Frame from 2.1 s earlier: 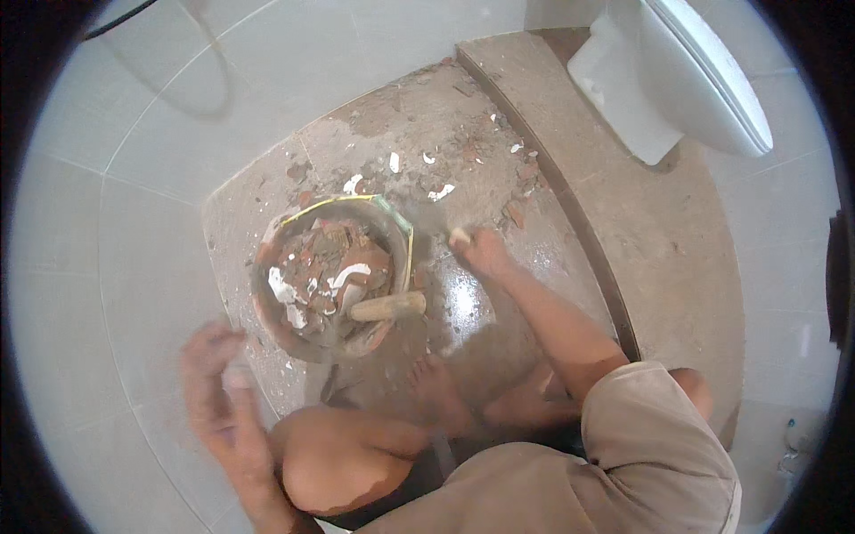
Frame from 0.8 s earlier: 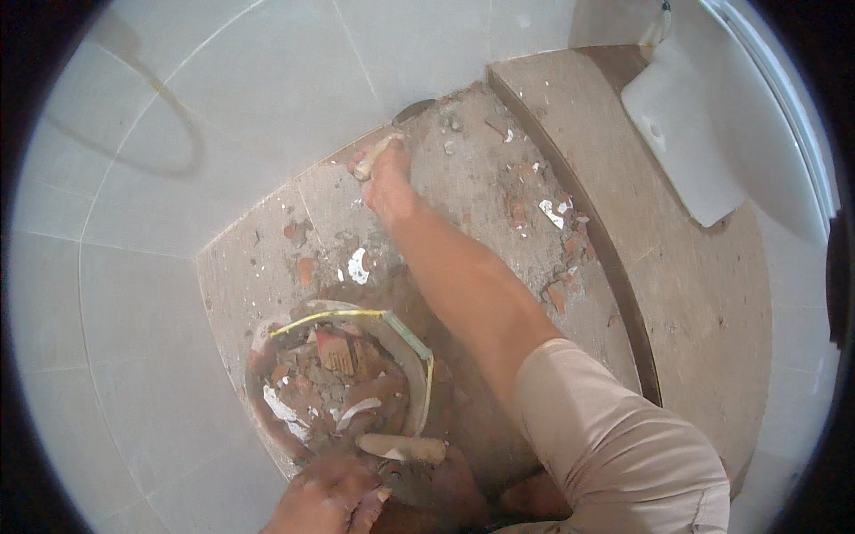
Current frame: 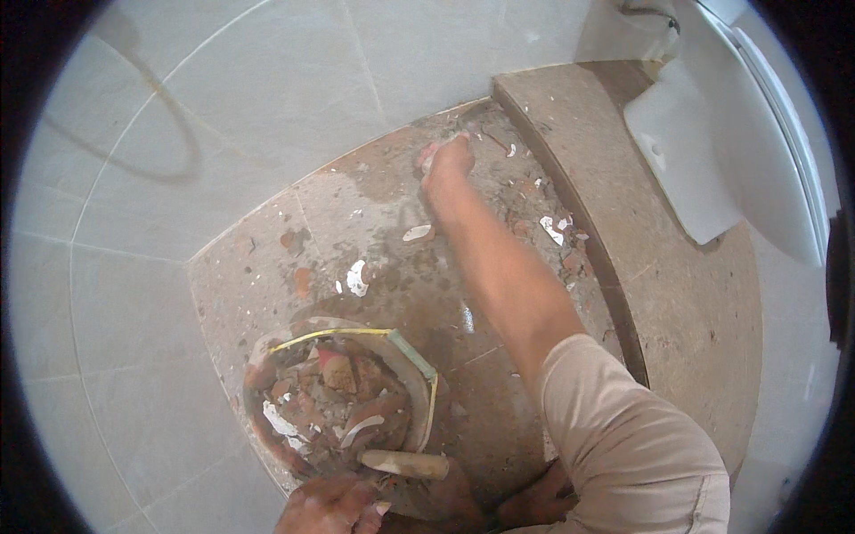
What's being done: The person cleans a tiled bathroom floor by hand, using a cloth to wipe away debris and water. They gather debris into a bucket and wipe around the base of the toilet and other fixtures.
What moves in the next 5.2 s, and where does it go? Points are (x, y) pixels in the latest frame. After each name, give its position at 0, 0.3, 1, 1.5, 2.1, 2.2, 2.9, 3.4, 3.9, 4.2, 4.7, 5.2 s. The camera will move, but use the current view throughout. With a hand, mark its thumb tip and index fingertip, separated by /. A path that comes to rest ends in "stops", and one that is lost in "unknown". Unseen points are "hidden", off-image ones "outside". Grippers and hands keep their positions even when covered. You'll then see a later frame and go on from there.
metal trowel with wooden handle: (454, 136) (399, 165) (409, 162) (447, 148) (599, 156) (587, 156) (458, 139) (515, 210) (411, 307) (424, 261) (522, 326) (566, 271)
left hand: (377, 508)/(371, 498) (386, 509)/(381, 497) (382, 518)/(388, 495) (380, 520)/(381, 502) (383, 519)/(389, 496) (391, 522)/(397, 498) (385, 528)/(382, 520) outside outside outside outside outside
right hand: (462, 135)/(441, 139) (393, 181)/(396, 192) (412, 165)/(409, 175) (458, 152)/(442, 156) (594, 178)/(594, 183) (585, 170)/(582, 177) (464, 140)/(447, 146) (520, 208)/(504, 214) (428, 308)/(416, 321) (435, 275)/(428, 289) (538, 355)/(535, 354) (567, 289)/(577, 298)

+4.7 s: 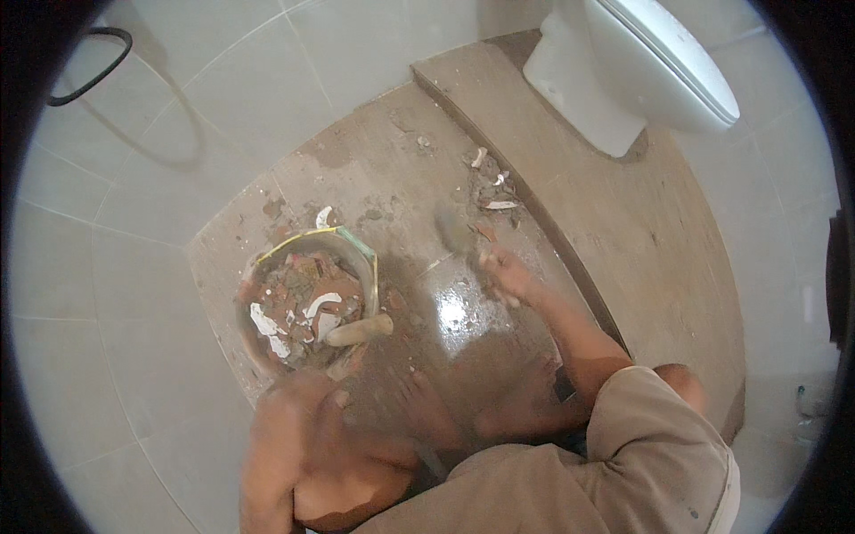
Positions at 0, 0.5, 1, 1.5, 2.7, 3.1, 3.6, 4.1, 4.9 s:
metal trowel with wooden handle: (464, 240) (497, 197) (498, 201) (403, 220) (468, 302) (501, 230) (520, 233) (520, 198) (390, 203)
left hand: (333, 398)/(328, 391) (346, 396)/(335, 393) (340, 408)/(329, 405) (329, 407)/(324, 399) (333, 390)/(333, 374) (336, 387)/(330, 372) (338, 381)/(335, 371) (341, 388)/(333, 381) (250, 363)/(244, 371)
right hand: (481, 262)/(483, 267) (500, 210)/(515, 219) (506, 214)/(518, 214) (419, 253)/(436, 236) (473, 312)/(477, 305) (502, 248)/(506, 264) (534, 246)/(535, 243) (521, 211)/(528, 206) (426, 237)/(428, 216)

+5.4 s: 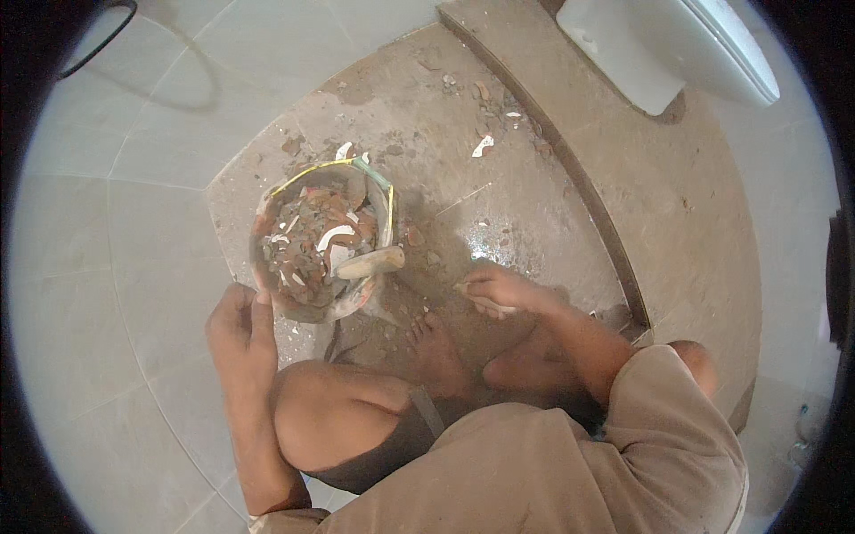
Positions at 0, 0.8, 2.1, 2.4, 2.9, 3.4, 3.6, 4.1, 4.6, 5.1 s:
metal trowel with wooden handle: (454, 284) (395, 154) (377, 141) (493, 143) (509, 140) (521, 129) (512, 130) (352, 191) (431, 140) (461, 101)
left hand: (262, 293)/(259, 313) (302, 268)/(290, 288) (308, 282)/(297, 297) (315, 284)/(300, 297) (312, 290)/(299, 302) (279, 305)/(273, 317) (245, 306)/(245, 320) (226, 304)/(230, 324) (215, 304)/(221, 329) (245, 287)/(246, 312)
right hand: (468, 290)/(466, 291) (405, 157)/(406, 164) (386, 153)/(383, 159) (500, 149)/(490, 150) (516, 158)/(529, 155) (528, 153)/(541, 150) (527, 152)/(538, 147) (395, 220)/(390, 189) (454, 185)/(464, 167) (453, 112)/(463, 119)

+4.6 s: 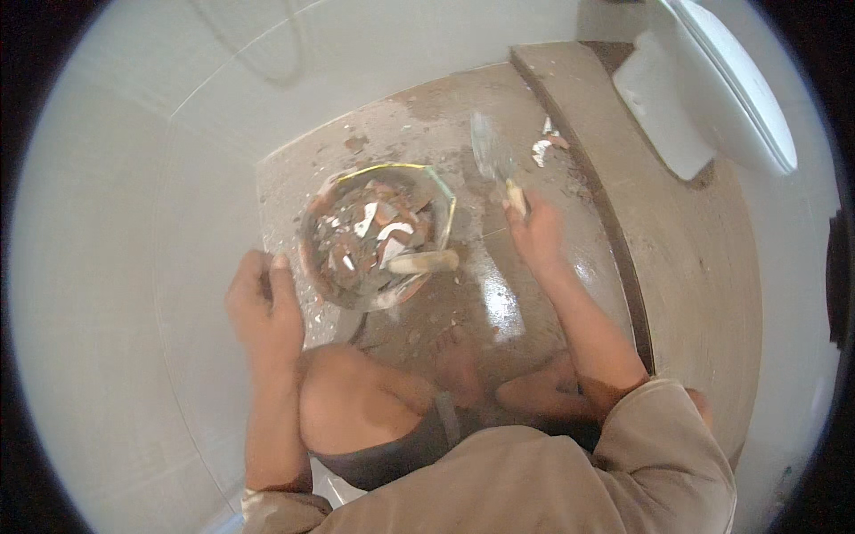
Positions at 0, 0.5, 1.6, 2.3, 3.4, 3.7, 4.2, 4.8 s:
metal trowel with wooden handle: (496, 166) (518, 138) (559, 214) (578, 198) (462, 165) (504, 272) (561, 202) (588, 257)
left hand: (278, 255)/(274, 282) (309, 249)/(302, 274) (348, 236)/(333, 263) (337, 246)/(325, 273) (295, 247)/(288, 266) (292, 248)/(284, 269) (308, 236)/(299, 259) (327, 227)/(316, 250)
right hand: (508, 209)/(519, 196) (509, 146)/(515, 155) (561, 233)/(554, 237) (578, 215)/(587, 212) (490, 235)/(497, 211) (519, 289)/(525, 283) (567, 209)/(557, 215) (595, 277)/(599, 281)

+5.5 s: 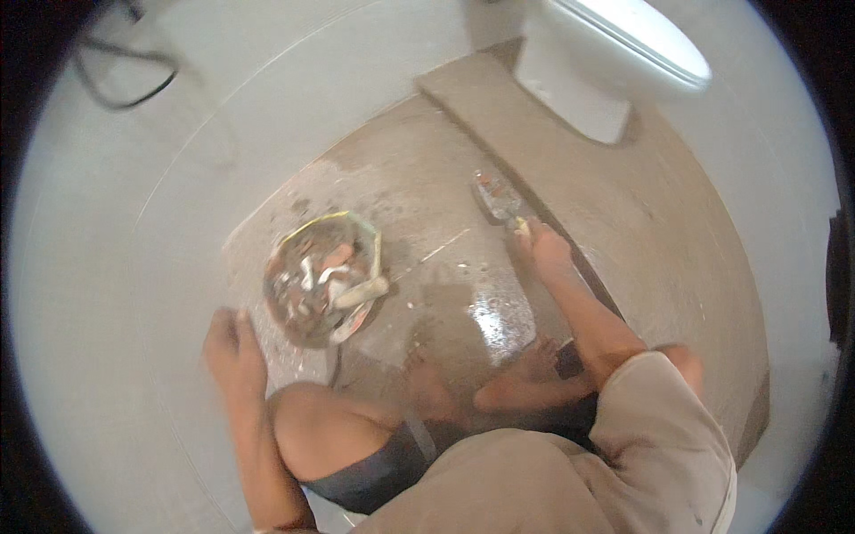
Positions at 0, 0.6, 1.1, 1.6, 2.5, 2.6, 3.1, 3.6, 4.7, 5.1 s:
metal trowel with wooden handle: (506, 210) (341, 241) (505, 255) (571, 236) (713, 325) (715, 359) (617, 244) (693, 294) (690, 248) (562, 188)
left hand: (241, 313)/(238, 329) (221, 322)/(221, 323) (232, 321)/(229, 331) (233, 321)/(229, 325) (265, 273)/(257, 273) (267, 271)/(257, 272) (278, 246)/(264, 235) (231, 316)/(227, 308) (266, 343)/(268, 345) (244, 348)/(246, 353)
right hand: (522, 236)/(533, 226) (394, 275)/(382, 248) (500, 275)/(509, 268) (566, 263)/(573, 260) (710, 330)/(712, 336) (708, 365)/(710, 371) (621, 264)/(624, 258) (691, 304)/(691, 309) (689, 255)/(687, 260) (581, 199)/(582, 201)

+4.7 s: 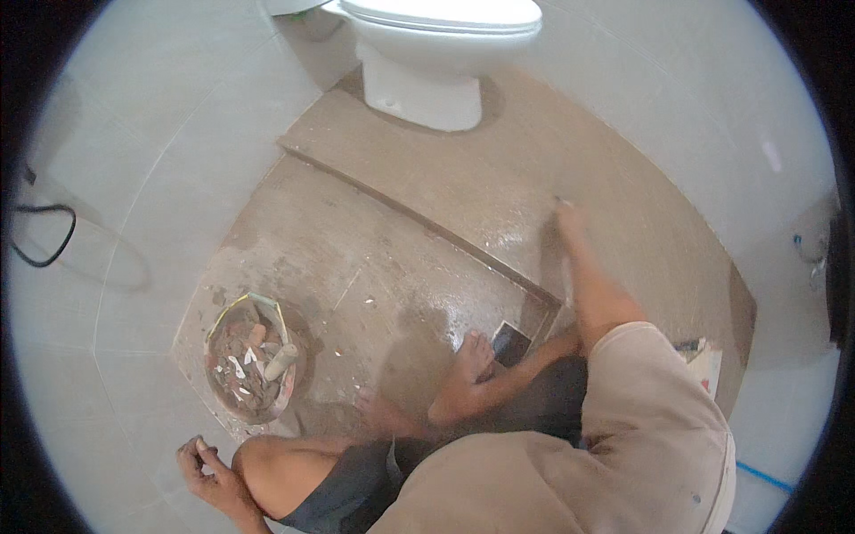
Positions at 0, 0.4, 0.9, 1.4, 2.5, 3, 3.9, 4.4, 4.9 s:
metal trowel with wooden handle: (557, 198) (407, 203) (379, 165) (339, 283) (351, 305) stops
torn brown cardboard piece: (648, 382) (648, 382) (648, 382) (648, 382) (665, 391) (753, 395) (729, 445) stops
blue patterned cloth: (625, 467) (625, 467) (625, 467) (625, 467) (625, 467) (625, 467) (664, 445) (647, 434) (647, 434)
grey-green rag: (660, 469) (660, 469) (660, 469) (660, 469) (660, 469) (660, 469) (660, 469) (634, 491) (662, 491)
left hand: (200, 443)/(203, 444) (185, 453)/(189, 457) (188, 436)/(194, 445) (220, 398)/(210, 406) (293, 353)/(283, 350) (268, 339)/(263, 340) (281, 347)/(264, 333) (289, 352)/(275, 345) (273, 366)/(265, 365)
right hand: (558, 204)/(560, 209) (428, 206)/(433, 206) (383, 177)/(390, 176) (343, 312)/(339, 307) (674, 369)/(677, 363) (749, 404)/(760, 400) (686, 447)/(679, 446) (619, 491)/(621, 497) (693, 492)/(687, 487)

